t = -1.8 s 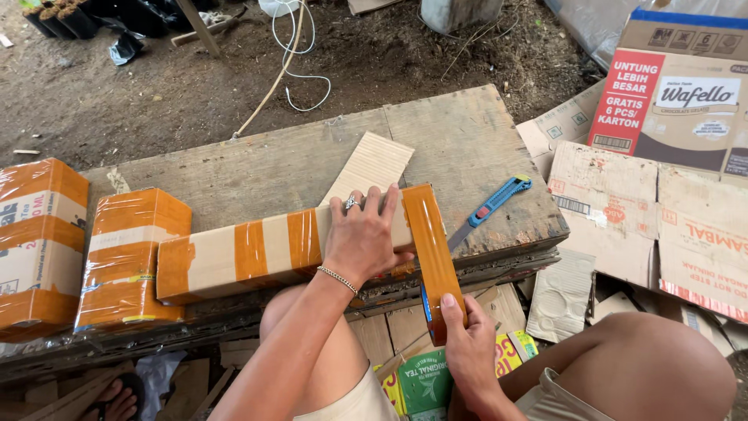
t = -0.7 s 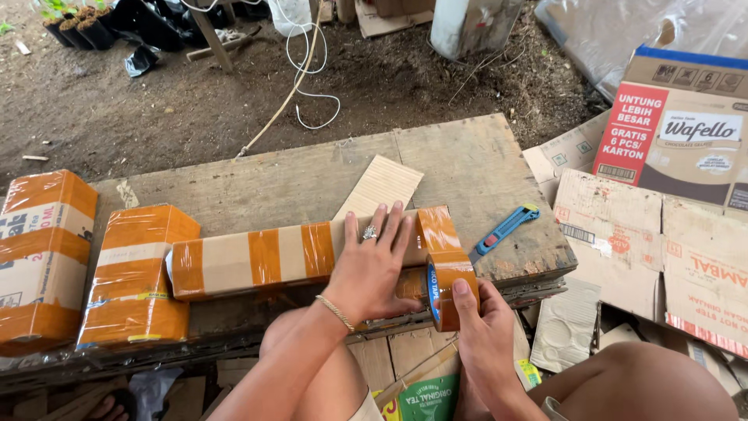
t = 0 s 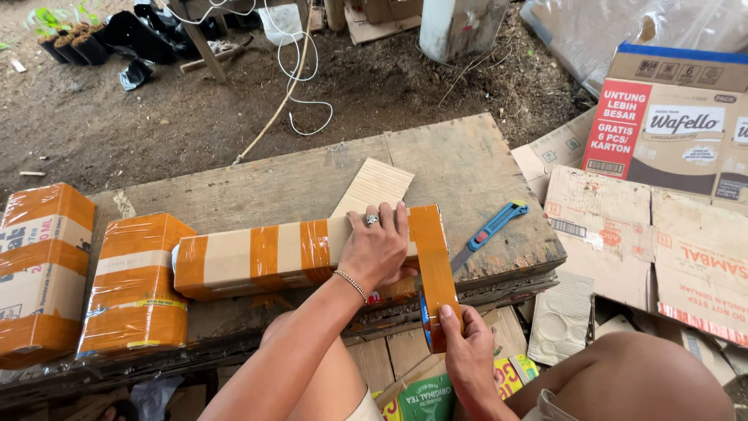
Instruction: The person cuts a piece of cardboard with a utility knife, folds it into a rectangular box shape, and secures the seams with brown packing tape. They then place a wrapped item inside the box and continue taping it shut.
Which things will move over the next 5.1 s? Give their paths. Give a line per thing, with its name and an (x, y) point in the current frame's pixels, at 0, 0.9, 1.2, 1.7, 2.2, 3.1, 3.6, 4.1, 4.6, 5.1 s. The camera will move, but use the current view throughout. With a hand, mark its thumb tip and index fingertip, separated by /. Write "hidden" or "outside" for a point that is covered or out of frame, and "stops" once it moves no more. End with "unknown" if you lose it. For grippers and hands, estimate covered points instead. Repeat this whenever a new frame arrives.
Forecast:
long cardboard box with brown tape bands: (306, 251) (304, 245) (307, 248) (302, 238) (310, 258) (308, 254) (312, 268) (317, 242) (315, 251) (317, 240)
roll of brown packing tape: (441, 320) (433, 223) (439, 224) (448, 279) (453, 296) (463, 276) (462, 295) (462, 247) (461, 301) (469, 263)
left hand: (411, 278)/(396, 203) (408, 275)/(387, 196) (417, 265)/(391, 183) (410, 251)/(390, 178) (416, 266)/(407, 205) (418, 266)/(403, 193) (422, 270)/(408, 218) (416, 270)/(412, 192) (420, 271)/(413, 196) (420, 274)/(416, 193)
right hand: (446, 308)/(437, 312) (443, 180)/(432, 202) (456, 194)/(441, 212) (458, 254)/(449, 261) (465, 269)/(454, 278) (478, 258)/(467, 264) (478, 271)/(466, 277) (479, 240)/(468, 244) (478, 280)/(466, 293) (489, 260)/(474, 260)

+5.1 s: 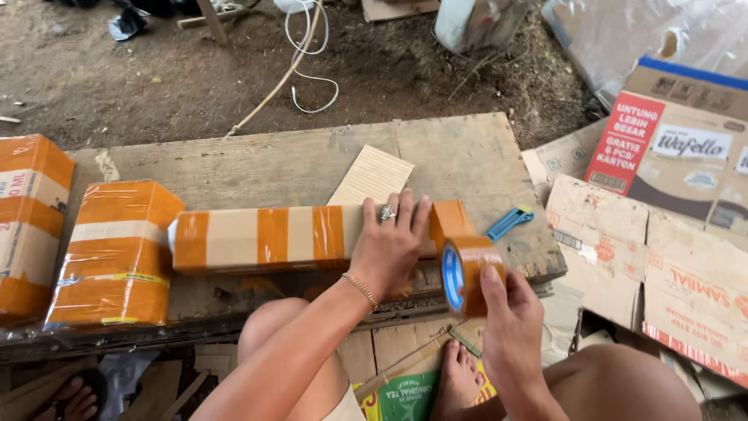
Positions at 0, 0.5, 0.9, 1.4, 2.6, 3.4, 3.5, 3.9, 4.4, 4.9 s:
long cardboard box with brown tape bands: (316, 236) (314, 248) (314, 247) (318, 235) (321, 245) (339, 249) stops
roll of brown packing tape: (470, 277) (460, 320) (470, 289) (456, 318) (457, 349) (474, 373) (471, 376) (478, 382) (472, 380) (467, 381)
blue utility knife: (505, 225) (505, 225) (505, 225) (505, 225) (505, 225) (505, 225) (505, 225) (518, 244) (664, 321) (634, 272)
left hand: (417, 281)/(423, 198) (422, 282)/(422, 204) (424, 254)/(424, 209) (420, 244)/(427, 198) (425, 273)/(434, 213) (481, 342)/(460, 312) (480, 343)/(466, 319) (481, 340)/(481, 337) (473, 342)/(478, 349) (469, 337)/(474, 343)
right hand: (491, 277)/(475, 274) (480, 303)/(463, 312) (488, 283)/(475, 277) (467, 308)/(457, 311) (463, 336)/(451, 337) (528, 290)/(534, 295) (531, 259)/(542, 242) (521, 248)/(530, 232) (583, 316)/(586, 301) (605, 269)/(607, 257)

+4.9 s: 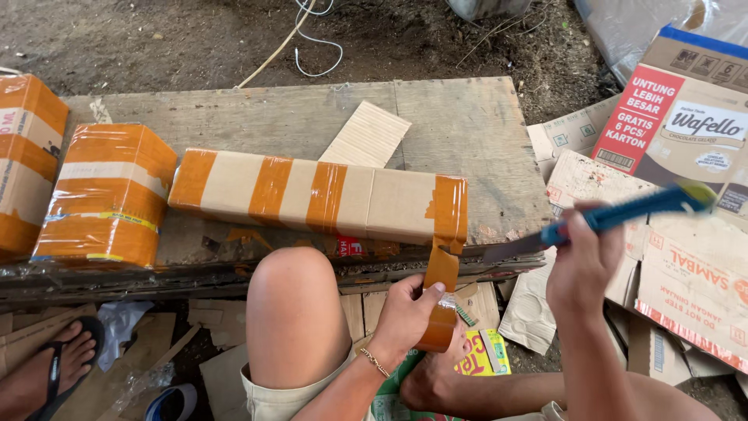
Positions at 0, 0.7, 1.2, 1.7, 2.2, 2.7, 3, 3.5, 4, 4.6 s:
long cardboard box with brown tape bands: (319, 196) (317, 197) (314, 198) (314, 202) (365, 171) (337, 159) (312, 130) (315, 176) (335, 250) (297, 268)
roll of brown packing tape: (436, 325) (434, 340) (434, 384) (414, 357) (235, 198) (236, 194) (241, 190) (237, 193) (241, 195) (234, 204)
blue utility knife: (602, 219) (497, 187) stops
left hand: (442, 285)/(447, 292) (446, 317)/(450, 314) (453, 378)/(459, 361) (403, 360)/(406, 345) (256, 209)/(254, 197) (205, 170)/(211, 159) (204, 169)/(211, 155) (198, 168)/(204, 161) (215, 181)/(206, 166) (212, 192)/(200, 172)
right hand: (577, 220)/(581, 208) (418, 238)/(420, 177) (424, 253)/(418, 169) (421, 249)/(409, 164) (438, 244)/(452, 210) (395, 214)/(307, 223) (355, 164)/(251, 169) (369, 243)/(291, 245) (393, 324)/(438, 299) (282, 226)/(328, 208)

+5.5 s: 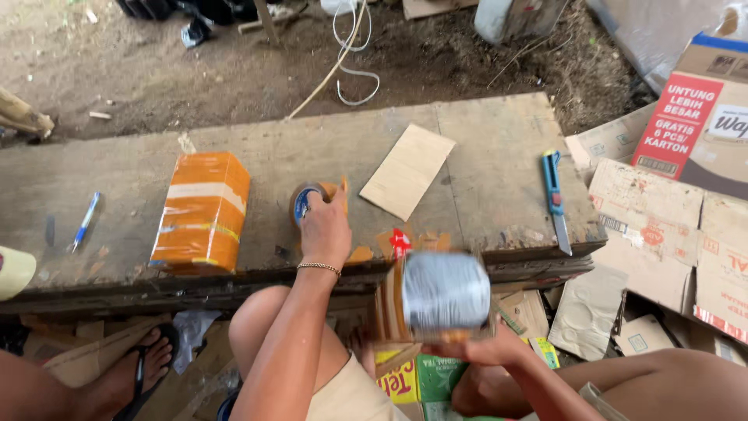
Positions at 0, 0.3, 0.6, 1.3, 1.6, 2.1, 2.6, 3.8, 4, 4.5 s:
long cardboard box with brown tape bands: (430, 298) (439, 322) (412, 331) (432, 296) stops
roll of brown packing tape: (312, 206) (293, 203) stops
blue utility knife: (555, 201) (555, 201) (555, 201) (555, 201) (557, 187) (582, 153) (507, 151) (499, 152) stops
small piece of corrugated cardboard: (408, 172) (408, 172) (408, 172) (411, 151) (436, 138) (491, 140) (485, 146) (486, 145) (489, 144) (489, 134)
left hand: (338, 217)/(342, 183) (320, 208)/(311, 158) (367, 209)/(367, 199) (417, 191)/(369, 150) (415, 152)/(412, 137) (455, 148)/(461, 141) (441, 150)/(437, 141) (439, 153)/(436, 146) (445, 148)/(441, 127) (480, 134)/(489, 126)
right hand: (430, 356)/(422, 331) (439, 371)/(439, 314) (438, 385)/(445, 287) (548, 198)/(516, 172) (582, 187)/(545, 171) (578, 166)/(584, 154) (500, 160)/(505, 155) (494, 170)/(503, 172) (496, 172)/(506, 171) (491, 168)/(501, 166)

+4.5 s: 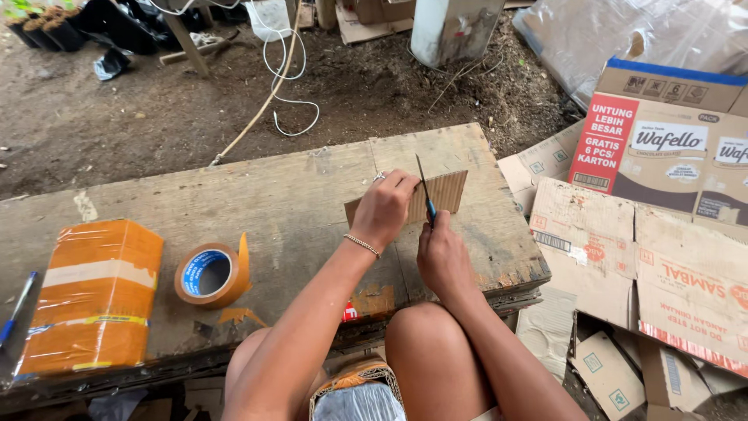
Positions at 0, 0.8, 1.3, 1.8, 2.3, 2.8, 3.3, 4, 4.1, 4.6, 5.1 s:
blue utility knife: (430, 209) (424, 200) (424, 205) (425, 225) (435, 241) (416, 205) (420, 219) (427, 234) (420, 225) (423, 242) (423, 246)
left hand: (408, 190)/(417, 181) (408, 196)/(413, 192) (410, 192)/(414, 188) (411, 187)/(411, 185) (421, 194)/(418, 193) (422, 189)/(418, 193) (422, 186)/(415, 189) (425, 201)/(416, 197) stops
right hand: (425, 225)/(435, 221) (423, 214)/(432, 214) (422, 221)/(434, 220) (426, 245)/(437, 241) (439, 262)/(454, 257) (424, 223)/(437, 217) (424, 238)/(438, 235) (436, 249)/(445, 249) (429, 235)/(438, 236) (429, 259)/(439, 256) (434, 259)/(443, 264)

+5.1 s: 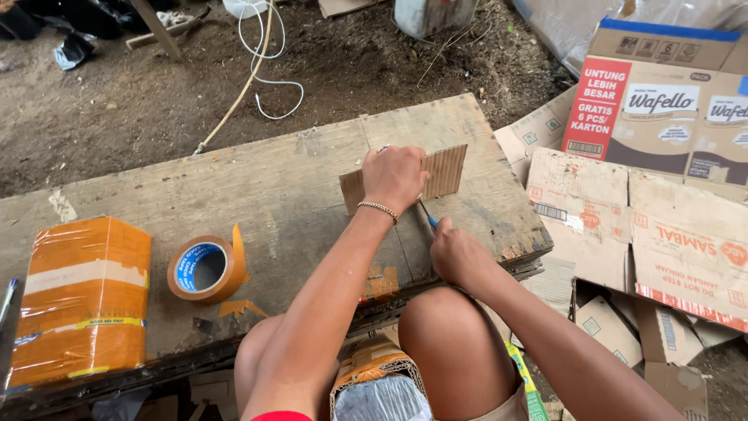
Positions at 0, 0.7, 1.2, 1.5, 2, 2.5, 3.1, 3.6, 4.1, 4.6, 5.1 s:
blue utility knife: (431, 221) (555, 172) (503, 184) (489, 205) (472, 196) (472, 198) (481, 216) (471, 187) (473, 214) (498, 244) (505, 237)
small piece of corrugated cardboard: (415, 178) (479, 129) (468, 197) (451, 194) (452, 193) (453, 194) (466, 197) (462, 188) (461, 188) (471, 203) (495, 225)
left hand: (428, 177)/(419, 173) (433, 141)/(445, 163) (454, 198)/(453, 190) (445, 192)/(436, 193) (445, 192)/(438, 192) (446, 191)/(438, 191) (466, 194)/(462, 190) (462, 182)/(459, 181) (463, 180)/(456, 178) (474, 191)/(463, 190) (496, 215)/(490, 210)
right hand: (441, 234)/(450, 238) (517, 179)/(525, 175) (492, 199)/(496, 197) (488, 219)/(495, 221) (470, 209)/(479, 214) (472, 214)/(481, 217) (478, 235)/(491, 235) (471, 205)/(482, 206) (470, 231)/(483, 231) (499, 254)/(504, 269) (501, 249)/(510, 252)

